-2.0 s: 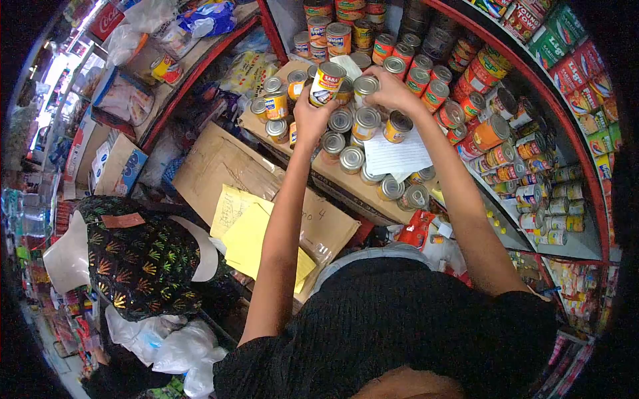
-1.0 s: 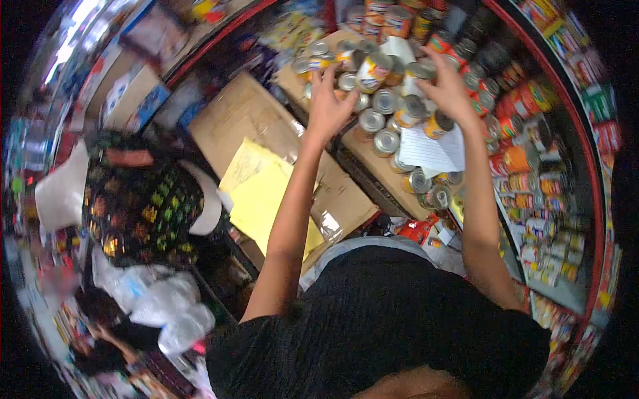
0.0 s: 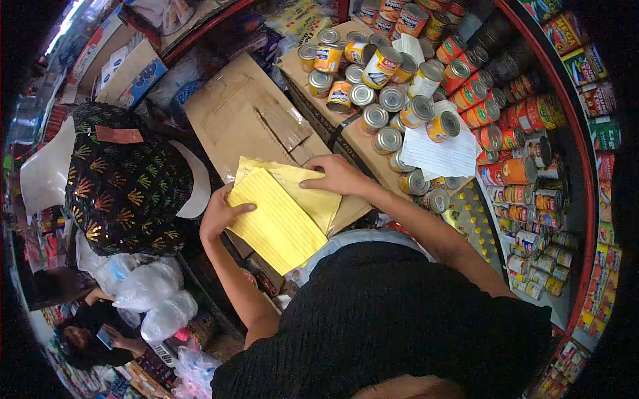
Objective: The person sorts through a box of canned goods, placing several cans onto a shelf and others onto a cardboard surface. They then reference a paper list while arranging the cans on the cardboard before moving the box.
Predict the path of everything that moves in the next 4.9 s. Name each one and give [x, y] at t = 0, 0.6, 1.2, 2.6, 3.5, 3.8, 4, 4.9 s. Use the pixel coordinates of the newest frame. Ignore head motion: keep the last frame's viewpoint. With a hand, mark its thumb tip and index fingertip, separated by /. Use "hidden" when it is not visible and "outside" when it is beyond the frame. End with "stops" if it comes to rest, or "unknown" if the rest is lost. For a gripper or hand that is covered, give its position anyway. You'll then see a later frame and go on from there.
yellow lined paper sheets: [283, 212] [316, 174] [430, 96] [433, 116] stops
large brown cardboard sheet: [240, 120] [240, 120] [240, 120] [451, 86] [458, 78] stops
left hand: [257, 206]/[252, 189] [304, 152]/[298, 137] [252, 161]/[224, 153] [390, 112]/[379, 86] [316, 224]/[308, 210] [324, 241]/[311, 228] [306, 225]/[282, 211] [280, 191]/[277, 184]
right hand: [305, 189]/[309, 172] [331, 164]/[344, 121] [457, 93]/[450, 77] [511, 128]/[519, 106] [393, 175]/[384, 156] [351, 237]/[345, 228] [345, 236]/[341, 228] [296, 176]/[313, 158]

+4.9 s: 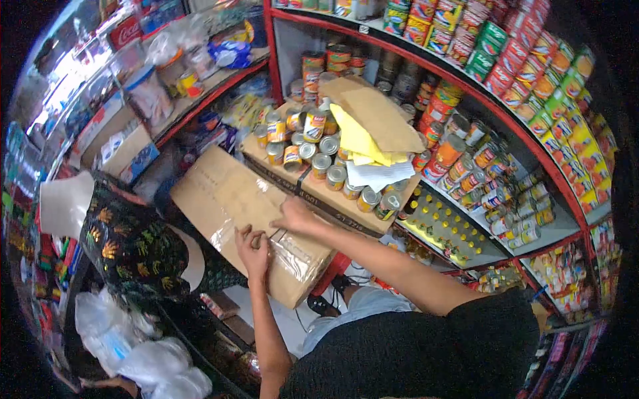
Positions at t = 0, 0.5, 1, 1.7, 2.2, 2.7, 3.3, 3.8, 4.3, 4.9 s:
small brown cardboard sheet: [255, 206] [248, 204] [319, 130] [382, 118] stops
taped cardboard box with handwriting: [252, 221] [252, 221] [252, 221] [252, 221] [257, 221] [280, 239] [310, 274] [323, 310] [303, 348] [285, 333]
left hand: [265, 238]/[261, 233] [255, 240]/[245, 228] [266, 225]/[258, 215] [229, 220]/[215, 214] [194, 159]/[187, 164] [222, 167]/[215, 173] [243, 210]/[229, 220] [268, 257]/[255, 264] [247, 307]/[240, 311] [241, 290]/[236, 292]
right hand: [274, 225]/[284, 209] [263, 226]/[263, 223] [348, 161]/[346, 146] [342, 211]/[348, 218] [307, 270]/[315, 278] [348, 300]/[353, 308] [399, 293]/[394, 298] [412, 334]/[403, 339] [391, 370]/[385, 376] [333, 367]/[331, 372]

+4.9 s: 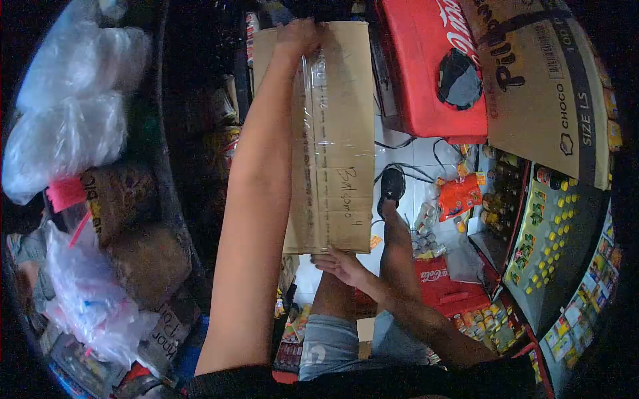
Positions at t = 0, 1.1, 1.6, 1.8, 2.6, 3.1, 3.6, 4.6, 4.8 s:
taped cardboard box with handwriting: [321, 140] [307, 119] stops
left hand: [324, 25]/[309, 27] [363, 152]/[357, 119] [356, 156]/[331, 115] [351, 157]/[327, 115] [488, 67]/[480, 72] unknown
right hand: [331, 246]/[321, 245] [354, 199]/[346, 206] [367, 208]/[362, 215] [416, 184]/[410, 190] [533, 56]/[521, 53] unknown

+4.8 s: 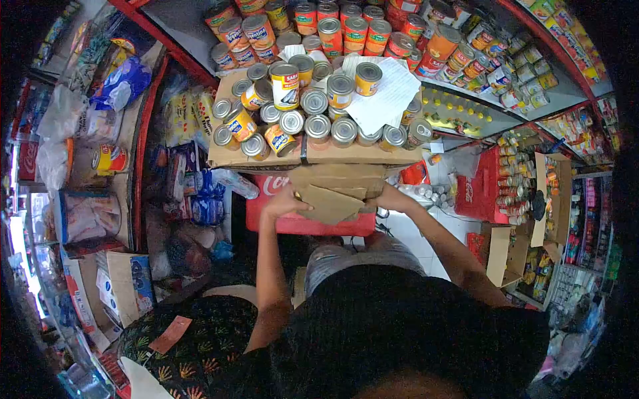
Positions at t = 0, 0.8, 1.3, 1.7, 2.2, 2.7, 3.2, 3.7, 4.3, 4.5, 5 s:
tall yellow and white Saba can: [286, 86] [286, 86] [286, 86] [286, 86] [252, 78] [222, 72] [188, 106] [273, 199] stops
large brown cardboard sheet: [341, 180] [339, 182] [343, 186] [343, 186] [343, 186] [343, 186] [343, 185] [353, 189] [350, 183] [356, 184] [391, 193]
small brown cardboard sheet: [329, 203] [327, 191] [317, 193] [317, 193] [317, 193] [317, 193] [315, 190] [325, 195] [336, 191] [344, 193] [384, 209]
left hand: [311, 208]/[315, 193] [318, 190]/[301, 184] [330, 180]/[333, 179] [294, 124]/[289, 113] [249, 75]/[219, 65] [230, 73]/[216, 58] [181, 110]/[176, 108] [278, 203]/[266, 194] [306, 200]/[298, 182] [320, 199]/[312, 182] [363, 217]/[350, 200]
right hand: [369, 208]/[362, 187] [358, 197]/[363, 192] [345, 182]/[340, 178] [355, 128]/[347, 116] [340, 111]/[331, 104] [346, 131]/[339, 127] [348, 192]/[348, 186] [349, 197]/[360, 180] [353, 195]/[353, 190] [353, 199]/[352, 188] [389, 212]/[389, 206]

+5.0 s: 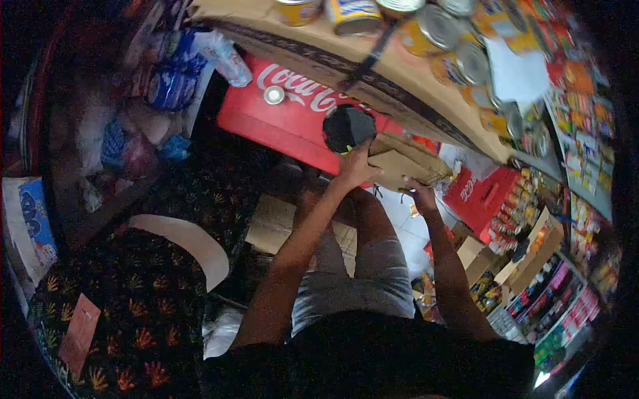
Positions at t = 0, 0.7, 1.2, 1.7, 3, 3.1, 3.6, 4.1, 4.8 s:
green pull-tab can: [535, 143] [535, 143] [539, 145] [552, 174] [541, 154] stops
short yellow can with dark lid: [519, 30] [519, 30] [519, 30] [519, 30] [528, 28] [550, 40] [600, 137] [568, 106] [535, 61]
white lined paper list: [517, 72] [517, 72] [517, 72] [517, 72] [517, 72] [517, 72] [538, 66] [558, 73] [556, 77]
left hand: [381, 174]/[373, 143] [410, 160]/[408, 143] [520, 180]/[524, 154] [526, 216]/[538, 177] [497, 149]/[502, 127] [523, 144]/[532, 126] [527, 113]/[532, 71] [542, 84]/[535, 59] outside
right hand: [410, 181]/[409, 172] [463, 187]/[458, 182] [537, 156]/[551, 127] [579, 183]/[561, 157] [538, 46]/[552, 22] [560, 56]/[570, 39] unknown

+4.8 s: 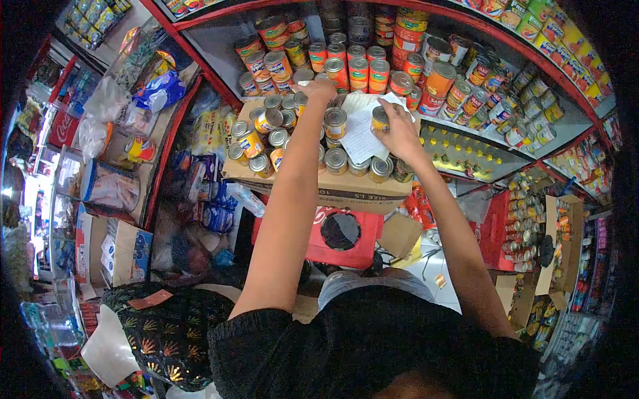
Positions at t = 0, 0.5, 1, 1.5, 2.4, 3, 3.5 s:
tall yellow and white can: hidden hidden hidden [293, 148] [298, 226] [289, 230] [289, 230]
left hand: [334, 97]/[324, 87] [336, 98]/[323, 86] [334, 91]/[316, 76] [292, 142]/[294, 127] [308, 232]/[306, 224] [315, 223]/[315, 227] [289, 75]/[300, 65]
right hand: [377, 132]/[383, 100] [380, 130]/[383, 111] [388, 131]/[387, 120] [344, 164]/[339, 146] [328, 232]/[324, 218] [310, 201]/[306, 189] [297, 52]/[290, 42]

